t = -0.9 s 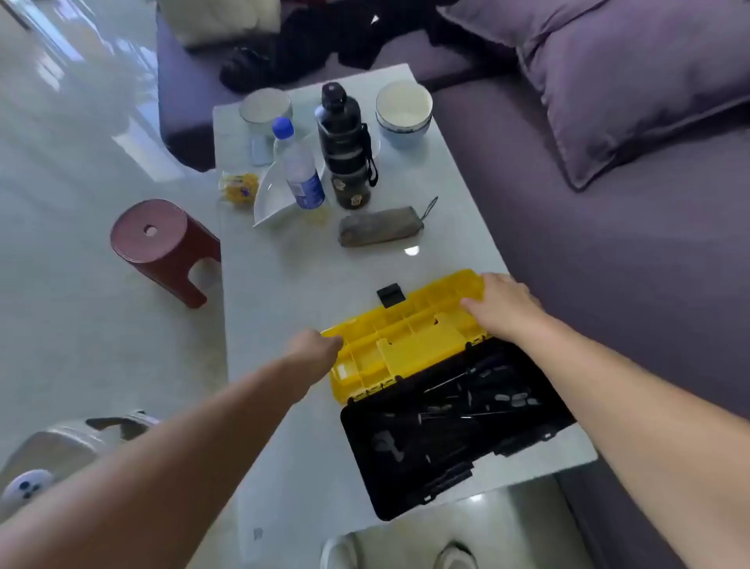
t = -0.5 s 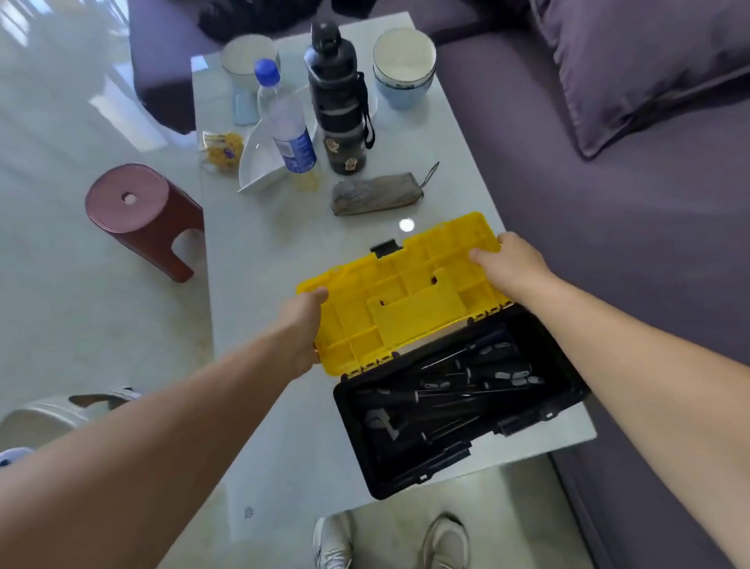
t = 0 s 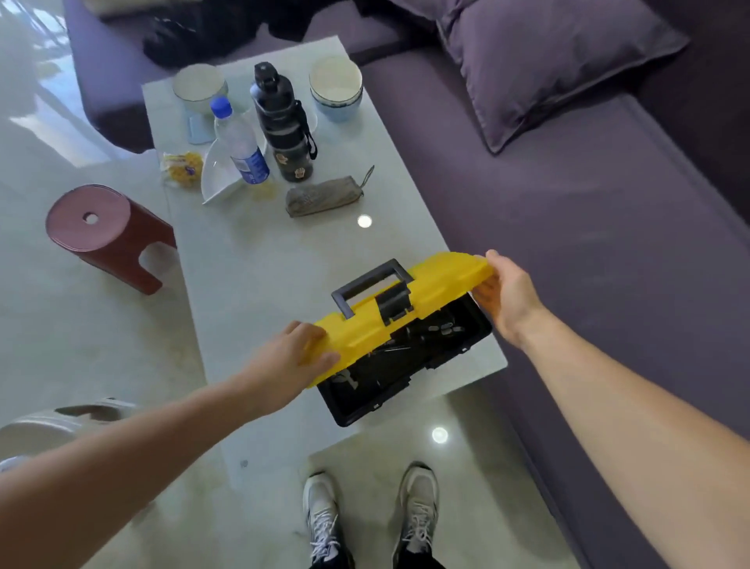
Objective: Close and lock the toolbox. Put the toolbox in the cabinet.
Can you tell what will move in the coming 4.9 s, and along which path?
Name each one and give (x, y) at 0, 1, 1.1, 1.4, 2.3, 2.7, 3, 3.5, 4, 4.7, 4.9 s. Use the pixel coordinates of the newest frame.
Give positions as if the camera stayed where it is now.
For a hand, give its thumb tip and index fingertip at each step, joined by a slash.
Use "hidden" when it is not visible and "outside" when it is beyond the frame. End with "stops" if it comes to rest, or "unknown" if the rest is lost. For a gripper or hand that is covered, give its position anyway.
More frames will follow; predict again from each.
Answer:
yellow and black toolbox: (402, 334) (395, 344) (394, 344) (394, 343) (400, 350) (485, 345) hidden hidden hidden hidden hidden
left hand: (335, 349)/(324, 332) (397, 393)/(379, 300) (393, 398)/(382, 307) (396, 399)/(377, 303) (413, 343)/(409, 338) (566, 339)/(533, 333) unknown
right hand: (482, 255)/(459, 264) (408, 367)/(411, 372) (410, 364)/(415, 381) (402, 356)/(404, 370) (399, 360)/(412, 379) (522, 389)/(492, 369) unknown

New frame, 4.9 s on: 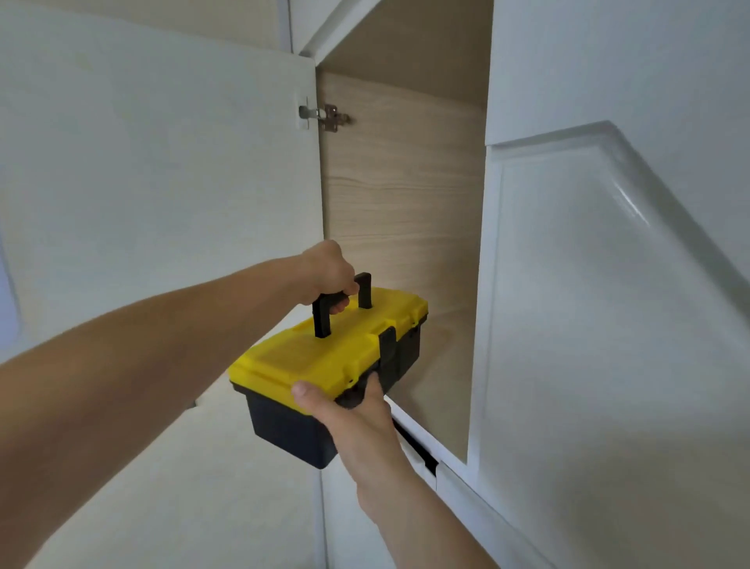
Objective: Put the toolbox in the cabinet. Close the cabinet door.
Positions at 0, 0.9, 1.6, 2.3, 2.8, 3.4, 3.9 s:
yellow and black toolbox: (332, 370) (431, 334) (432, 334) (412, 342) stops
white cabinet door: (162, 209) (162, 209) (162, 209) (162, 209) (158, 212) (93, 199) (98, 140)
left hand: (353, 291)/(346, 290) (455, 288)/(450, 289) (416, 298)/(425, 304) (239, 344)/(242, 341) (54, 336)/(51, 323) (34, 333)/(44, 350) (181, 399)/(182, 399)
right hand: (296, 388)/(366, 354) (395, 340)/(433, 312) (399, 340)/(436, 311) (276, 349)/(301, 312) (115, 322)/(126, 278) (28, 301)/(23, 252) (110, 282)/(92, 235)

